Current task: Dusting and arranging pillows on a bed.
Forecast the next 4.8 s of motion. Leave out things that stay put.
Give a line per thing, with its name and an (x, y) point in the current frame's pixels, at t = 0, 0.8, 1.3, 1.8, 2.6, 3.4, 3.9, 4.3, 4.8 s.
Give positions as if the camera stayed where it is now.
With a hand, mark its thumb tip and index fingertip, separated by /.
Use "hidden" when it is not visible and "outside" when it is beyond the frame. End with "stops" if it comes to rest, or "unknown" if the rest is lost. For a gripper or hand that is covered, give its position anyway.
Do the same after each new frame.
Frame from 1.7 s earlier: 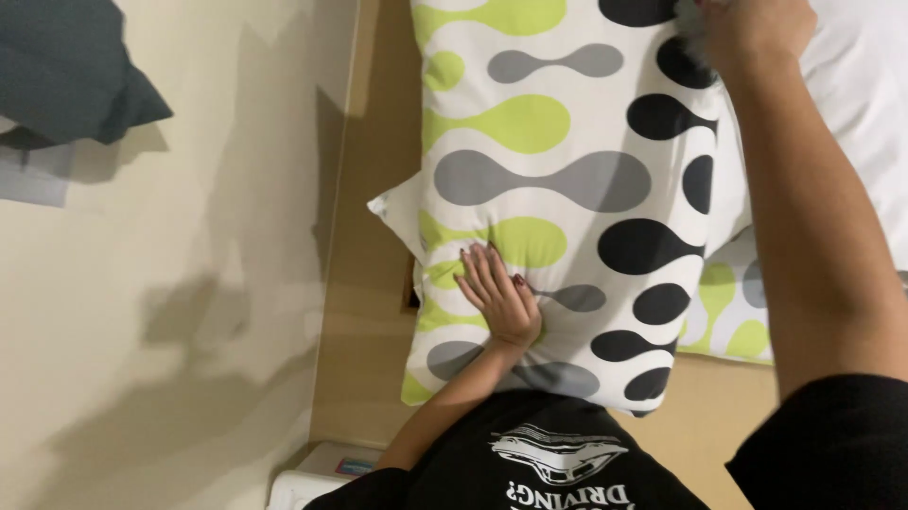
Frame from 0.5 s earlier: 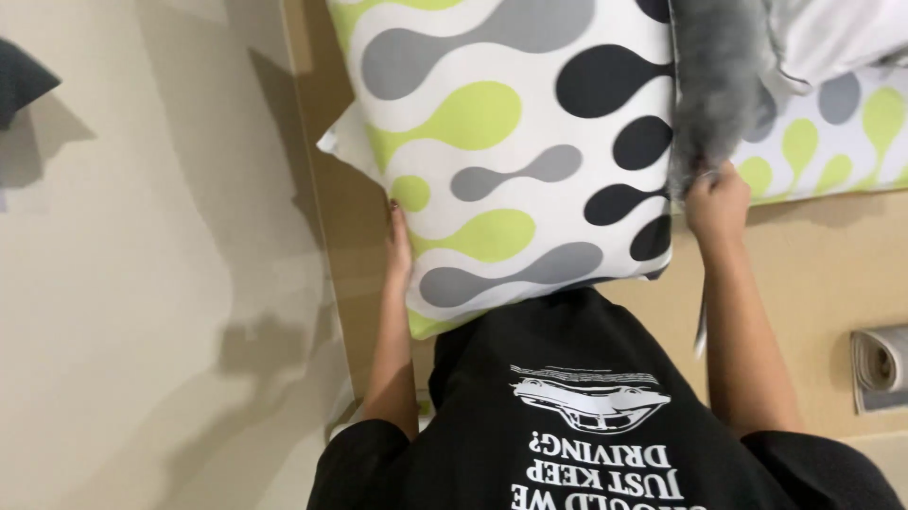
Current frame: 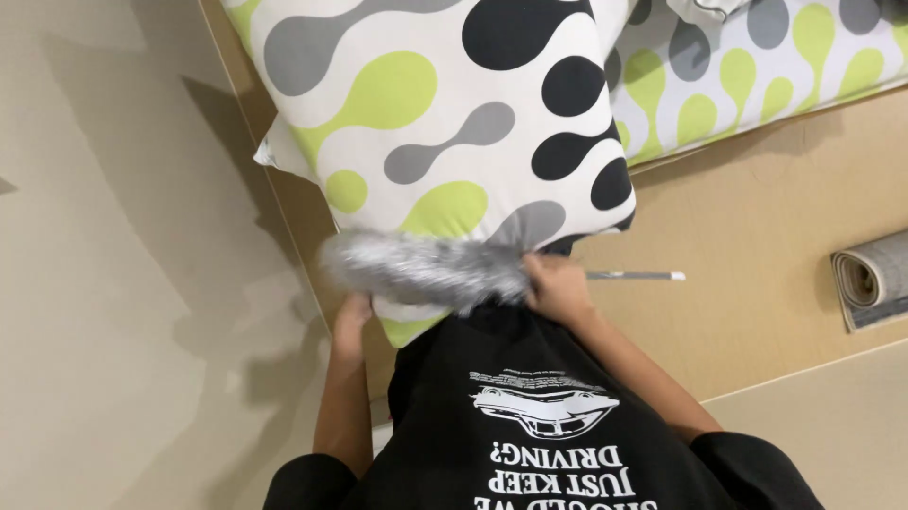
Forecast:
green, gray and black patterned pillow: (426, 50) (424, 71) (419, 56) (420, 58) (421, 21) (416, 30) (417, 52) (395, 15) (341, 75)
gray fluffy duster: (454, 272) (575, 234) (470, 284) (681, 151) (709, 144) (793, 23) (707, 67) stops
left hand: (370, 260)/(377, 250) (365, 244)/(388, 227) (374, 291)/(382, 268) (373, 267)/(339, 237) (442, 150)/(390, 108) (392, 183)/(344, 180) (326, 235)/(353, 229) (306, 194)/(331, 209) (119, 191)/(149, 200)
right hand: (537, 280)/(532, 254) (630, 270)/(632, 270) (556, 294)/(560, 285) (660, 221)/(657, 230) (699, 176)/(692, 181) (695, 80)/(701, 89) (621, 111)/(594, 124) (596, 109)/(573, 108) (502, 218)/(483, 209)

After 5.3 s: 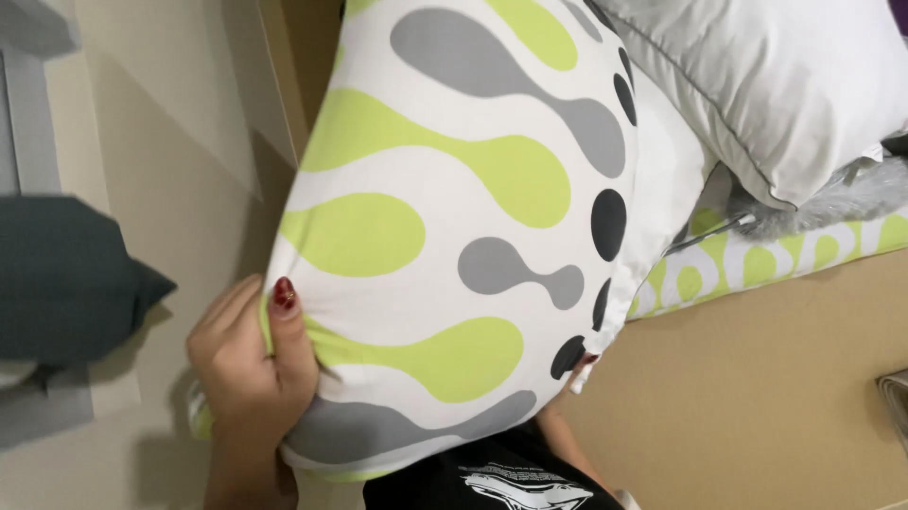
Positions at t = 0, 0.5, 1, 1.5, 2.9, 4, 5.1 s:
green, gray and black patterned pillow: (461, 191) (444, 115) (472, 130) (480, 53) outside outside outside
left hand: (285, 279)/(291, 292) (338, 54)/(326, 77) (370, 57)/(359, 73) (385, 21)/(356, 24) outside outside outside
right hand: (554, 321)/(531, 306) (481, 221)/(467, 203) (457, 199)/(449, 184) unknown

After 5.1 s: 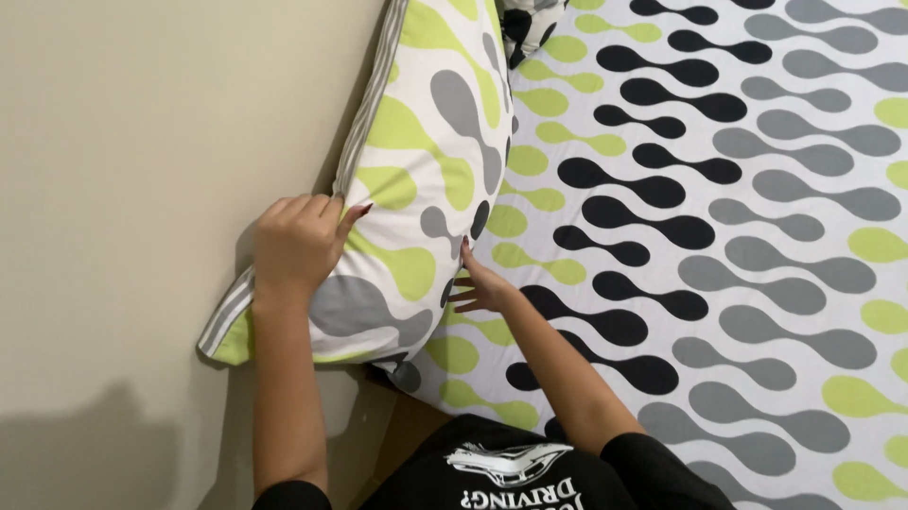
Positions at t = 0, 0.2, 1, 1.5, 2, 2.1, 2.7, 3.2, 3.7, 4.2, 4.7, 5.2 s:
green, gray and black patterned pillow: (411, 156) (422, 157) (410, 187) (411, 181) (402, 179) (401, 178) (381, 178) (381, 178) (381, 178) (381, 178) hidden hidden
left hand: (367, 212)/(332, 224) (341, 208)/(328, 227) (266, 342)/(255, 365) (271, 372)/(301, 392) (231, 369)/(275, 385) (238, 370)/(277, 390) (566, 471)/(550, 451) (667, 492)/(652, 472) outside/(767, 479) outside outside outside
right hand: (465, 244)/(456, 266) (458, 251)/(447, 273) (425, 357)/(432, 340) (417, 359)/(430, 336) (405, 352)/(420, 327) (404, 374)/(408, 347) (574, 415)/(561, 394) (685, 472)/(653, 451) outside/(749, 471) outside outside outside

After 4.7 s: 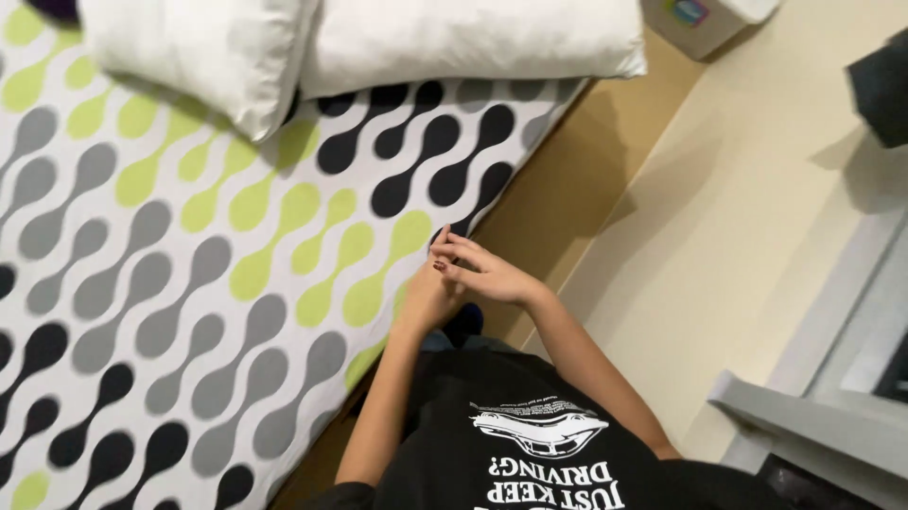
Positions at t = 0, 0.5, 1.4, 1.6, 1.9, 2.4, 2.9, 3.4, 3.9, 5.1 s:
white pillow: (475, 35) (475, 35) (475, 35) (475, 35) (475, 35) (475, 35) (475, 35) (488, 45) (455, 75) (464, 47)
left hand: (461, 284)/(454, 245) (532, 214)/(533, 184) outside outside outside outside outside outside outside outside
right hand: (443, 276)/(430, 256) (512, 199)/(508, 173) outside outside outside outside outside outside outside outside

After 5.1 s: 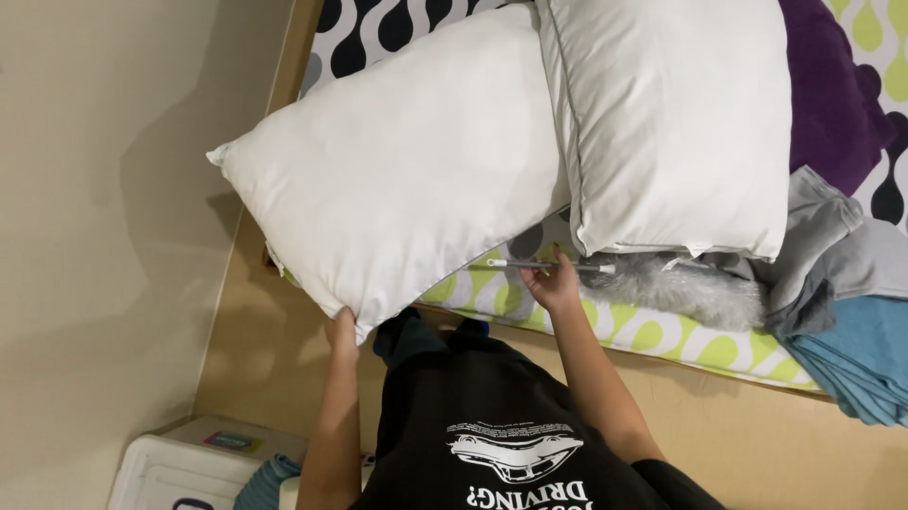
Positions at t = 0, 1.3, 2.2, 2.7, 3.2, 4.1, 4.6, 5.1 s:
gray fluffy duster: (660, 286) (204, 259) (264, 272) (560, 155) (435, 170) (229, 248) (516, 174) (224, 138)
white pillow: (411, 163) (398, 149) (387, 151) (342, 149) (354, 177) (356, 174) (335, 175) (366, 155)
left hand: (348, 309)/(352, 305) (295, 291)/(311, 280) (270, 281)/(295, 271) (207, 288)/(180, 252) (234, 310)/(246, 325) (221, 276)/(174, 261) (270, 248)/(211, 219) (347, 227)/(296, 186)
right hand: (555, 248)/(545, 262) (357, 327)/(355, 314) (398, 331)/(390, 306) (598, 285)/(608, 277) (447, 310)/(455, 288) (367, 325)/(369, 305) (523, 257)/(533, 257) (354, 239)/(345, 214)

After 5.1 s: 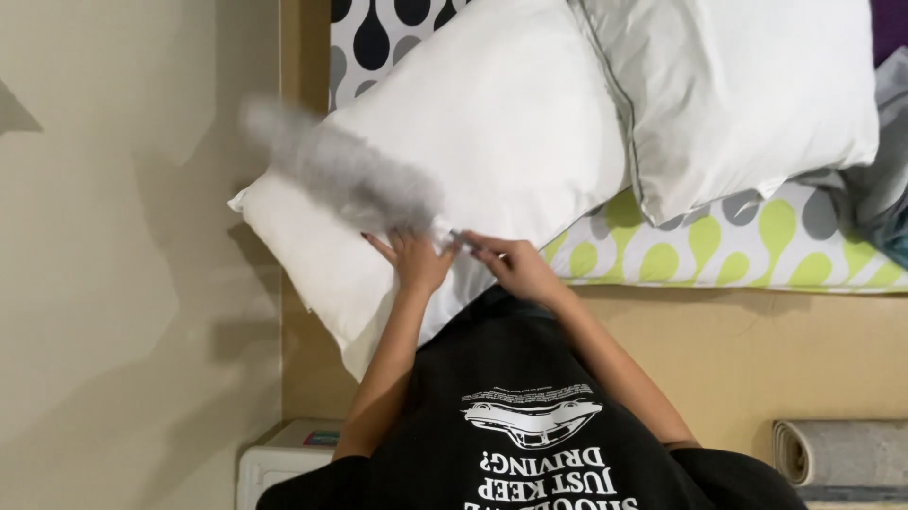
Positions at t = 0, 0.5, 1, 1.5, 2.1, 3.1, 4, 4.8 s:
gray fluffy duster: (372, 181) (587, 46) (622, 24) (392, 157) (314, 232) (235, 302) (462, 233) (590, 221)
white pillow: (454, 156) (447, 153) (457, 135) (468, 127) (454, 146) (398, 215) (384, 239) (384, 239)
left hand: (456, 235)/(397, 204) (470, 253)/(416, 215) (471, 250)/(416, 216) (470, 248)/(420, 219) (469, 255)/(421, 214) (426, 358)/(419, 335) (311, 317)/(297, 311) (368, 349)/(376, 343)
right hand: (485, 250)/(472, 226) (612, 158)/(612, 140) (648, 124)/(649, 112) (521, 209)/(506, 194) (438, 273)/(418, 262) (402, 335)/(397, 341) (566, 339)/(565, 334) (559, 319)/(554, 319)

